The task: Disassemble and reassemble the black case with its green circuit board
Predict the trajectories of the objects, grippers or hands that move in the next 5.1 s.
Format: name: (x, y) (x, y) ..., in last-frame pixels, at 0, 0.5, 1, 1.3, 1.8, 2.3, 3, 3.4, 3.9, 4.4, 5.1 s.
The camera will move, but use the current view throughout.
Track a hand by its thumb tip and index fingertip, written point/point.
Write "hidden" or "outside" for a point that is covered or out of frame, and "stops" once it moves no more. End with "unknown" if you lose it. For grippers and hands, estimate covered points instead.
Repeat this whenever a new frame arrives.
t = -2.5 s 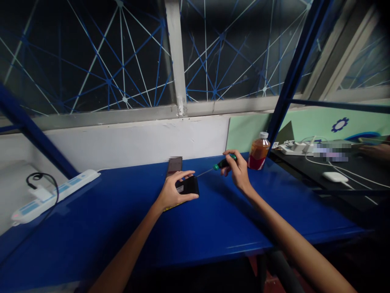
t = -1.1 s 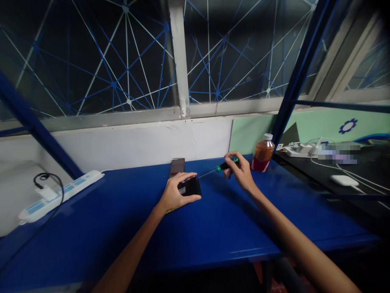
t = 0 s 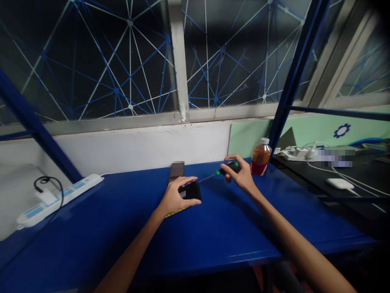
black case: (187, 193) (187, 193) (187, 192) (187, 193) (187, 194) (187, 199) (186, 201) stops
left hand: (201, 201)/(198, 179) (201, 202)/(199, 180) (201, 202)/(198, 178) (201, 202)/(198, 179) (201, 204)/(199, 180) (202, 212)/(202, 183) (202, 208)/(203, 185) (201, 197)/(203, 194) (200, 192)/(201, 194) (201, 194)/(200, 196) (201, 194)/(197, 196)

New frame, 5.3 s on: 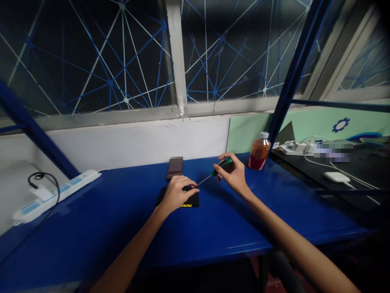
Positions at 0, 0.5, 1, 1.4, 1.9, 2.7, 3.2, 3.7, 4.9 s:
black case: (184, 196) (185, 196) (183, 184) stops
left hand: (200, 190)/(198, 186) (199, 209)/(203, 181) (196, 192)/(194, 170) stops
right hand: (215, 166)/(220, 160) (219, 163)/(224, 157) (219, 162)/(225, 157) (218, 163)/(223, 158) (222, 162)/(224, 154) stops

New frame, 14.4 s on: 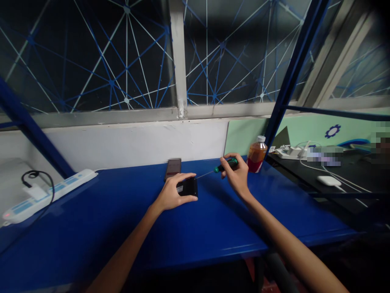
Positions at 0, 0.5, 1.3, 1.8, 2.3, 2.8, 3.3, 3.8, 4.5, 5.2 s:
black case: (184, 188) (184, 188) (184, 188) (184, 188) (183, 187) (184, 188) (182, 190) (180, 194) stops
green and black screwdriver: (218, 168) (218, 169) (218, 169) (218, 169) (217, 168) (216, 168) (215, 174) (212, 185) stops
left hand: (197, 198)/(197, 176) (197, 198)/(197, 176) (197, 198)/(196, 175) (198, 198)/(197, 175) (197, 197)/(197, 175) (197, 197)/(196, 175) (195, 200)/(195, 176) (194, 206)/(196, 182) stops
right hand: (222, 159)/(224, 159) (222, 158)/(225, 159) (221, 160)/(224, 158) (221, 160)/(224, 158) (218, 162)/(224, 155) (220, 158)/(222, 164) (219, 174)/(216, 169) (214, 187)/(217, 188) (210, 190)/(219, 191) (209, 191)/(214, 185)

